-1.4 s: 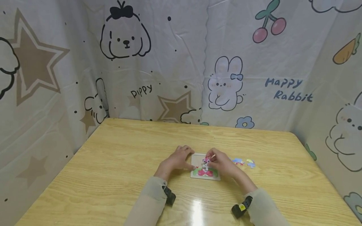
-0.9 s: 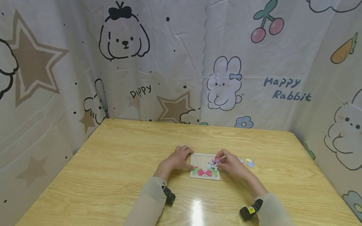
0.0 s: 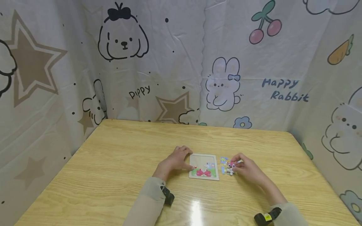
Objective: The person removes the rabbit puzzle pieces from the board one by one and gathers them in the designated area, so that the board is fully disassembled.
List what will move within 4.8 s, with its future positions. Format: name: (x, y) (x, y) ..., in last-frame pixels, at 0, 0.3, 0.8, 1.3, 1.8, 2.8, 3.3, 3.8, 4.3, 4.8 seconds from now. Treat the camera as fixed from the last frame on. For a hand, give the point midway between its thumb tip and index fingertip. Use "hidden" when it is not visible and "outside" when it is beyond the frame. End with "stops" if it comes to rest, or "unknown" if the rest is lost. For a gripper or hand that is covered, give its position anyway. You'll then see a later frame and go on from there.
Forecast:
rabbit face puzzle piece: (231, 167) (236, 168) (238, 169) (238, 169) hidden hidden hidden hidden hidden hidden
right hand: (231, 163) (234, 165) (237, 166) (237, 167) (228, 163) (209, 164) (209, 163) (209, 162) stops

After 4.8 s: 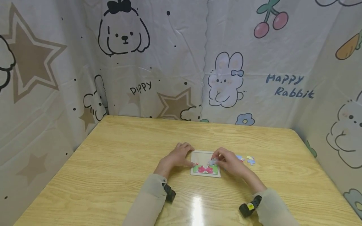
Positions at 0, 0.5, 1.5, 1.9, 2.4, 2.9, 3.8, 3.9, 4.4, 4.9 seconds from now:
pale blue puzzle piece: (213, 162) (216, 161) (237, 165) (247, 167) (252, 169) stops
right hand: (213, 159) (216, 158) (236, 160) (246, 162) (250, 165) (250, 166) (250, 163) (247, 162) (222, 162) (203, 165)

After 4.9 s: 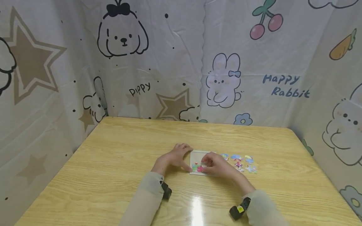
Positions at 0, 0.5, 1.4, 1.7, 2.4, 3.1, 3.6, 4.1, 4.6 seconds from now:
green corner puzzle piece with red dot: (195, 168) (194, 168) (194, 168) (194, 167) (206, 168) (220, 175) (226, 179) stops
right hand: (202, 164) (196, 165) (195, 163) (196, 161) (207, 163) (220, 169) (226, 172) stops

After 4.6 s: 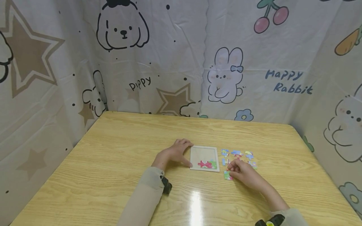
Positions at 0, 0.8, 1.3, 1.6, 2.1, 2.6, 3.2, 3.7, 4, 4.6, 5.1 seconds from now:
red puzzle piece: (205, 165) (205, 165) (203, 165) (203, 164) (203, 163) (208, 164) (222, 168) (232, 171) (237, 173) (242, 175) (243, 176)
right hand: (227, 169) (208, 162) (203, 162) (204, 162) (204, 161) (208, 161) (222, 165) (232, 167) (238, 169) stops

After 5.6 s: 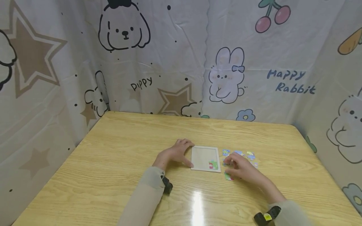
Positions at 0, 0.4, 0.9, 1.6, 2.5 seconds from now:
green and pink corner puzzle piece: (213, 165) (213, 165) (214, 164) (215, 164) (241, 169)
right hand: (223, 166) (213, 163) (212, 161) (216, 159) (240, 164)

